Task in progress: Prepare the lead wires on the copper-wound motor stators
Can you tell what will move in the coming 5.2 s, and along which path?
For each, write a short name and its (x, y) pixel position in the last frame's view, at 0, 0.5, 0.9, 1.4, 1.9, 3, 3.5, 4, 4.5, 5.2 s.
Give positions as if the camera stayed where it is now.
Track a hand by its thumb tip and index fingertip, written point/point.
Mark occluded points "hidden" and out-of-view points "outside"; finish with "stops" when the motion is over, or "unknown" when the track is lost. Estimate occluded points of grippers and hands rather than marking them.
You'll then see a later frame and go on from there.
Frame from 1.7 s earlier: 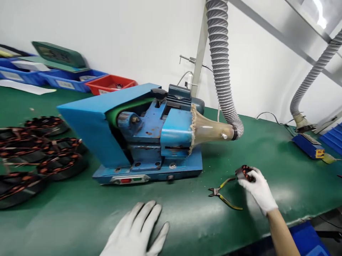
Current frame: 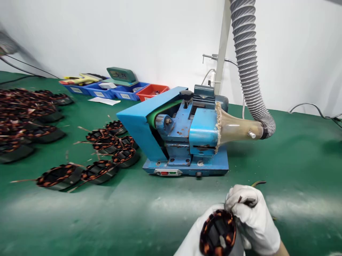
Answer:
copper-wound motor stator: (219, 234) (225, 232) (222, 234) (224, 228) (212, 221) (180, 174) (182, 158) (162, 216) (178, 225) (187, 159)
right hand: (224, 208)/(224, 216) (230, 205)/(233, 205) (260, 177)/(255, 182) (229, 198)/(234, 202) (221, 203)/(225, 178) (203, 175)/(197, 168) (203, 161)/(198, 162) (201, 203)/(191, 182) (222, 190)/(212, 212) (200, 156)/(195, 155)

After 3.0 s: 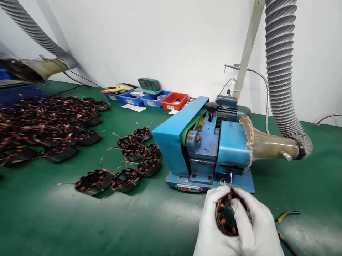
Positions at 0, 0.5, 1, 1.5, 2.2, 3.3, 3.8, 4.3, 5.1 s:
copper-wound motor stator: (231, 214) (231, 188) outside outside (230, 187) (231, 184) outside outside outside
left hand: (236, 203)/(228, 192) (246, 199)/(229, 178) (244, 248)/(244, 227) outside/(246, 251) (240, 194)/(225, 174) (245, 194)/(229, 174) (241, 253)/(224, 203) outside/(238, 219) unknown
right hand: (236, 201)/(227, 190) (235, 184)/(227, 183) (239, 242)/(229, 214) (270, 234)/outside (231, 176)/(223, 173) (234, 177)/(226, 177) outside/(234, 241) (290, 229)/(283, 219) (273, 220)/(265, 209)

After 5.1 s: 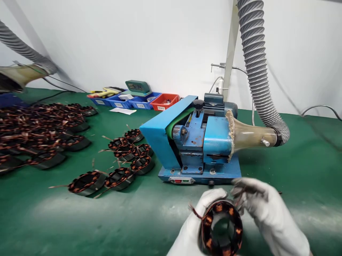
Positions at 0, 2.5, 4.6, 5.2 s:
copper-wound motor stator: (221, 228) (219, 230) (219, 223) (214, 179)
right hand: (242, 190)/(239, 184) (241, 171)/(239, 168) (218, 189)/(220, 187) (214, 169)/(211, 165)

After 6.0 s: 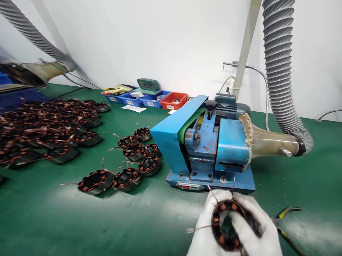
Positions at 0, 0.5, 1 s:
copper-wound motor stator: (229, 224) (183, 231) (109, 209)
left hand: (223, 196)/(229, 191) (168, 226)/(200, 216) (118, 214)/(94, 213)
right hand: (233, 207)/(230, 196) (219, 234)/(214, 227) (190, 190)/(195, 185)

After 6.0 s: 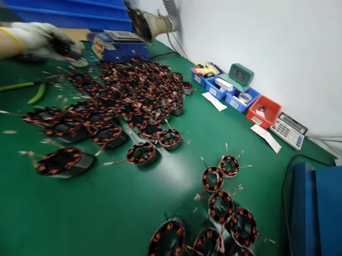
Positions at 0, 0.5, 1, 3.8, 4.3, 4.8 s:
copper-wound motor stator: (242, 252) (236, 220) (245, 254) hidden hidden hidden

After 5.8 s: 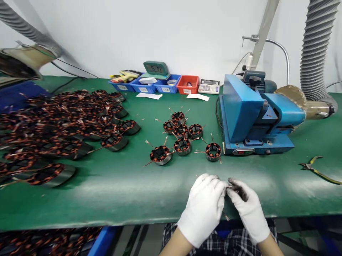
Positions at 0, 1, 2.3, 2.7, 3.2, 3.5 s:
copper-wound motor stator: (216, 197) (219, 199) (210, 198) (209, 199) (210, 203) (216, 206)
left hand: (221, 192)/(227, 192) (222, 201)/(224, 202) (219, 191)/(222, 184) (213, 193)/(220, 189) (212, 196)/(217, 198) (214, 197)/(218, 197)
right hand: (229, 192)/(226, 185) (229, 183)/(236, 204) unknown

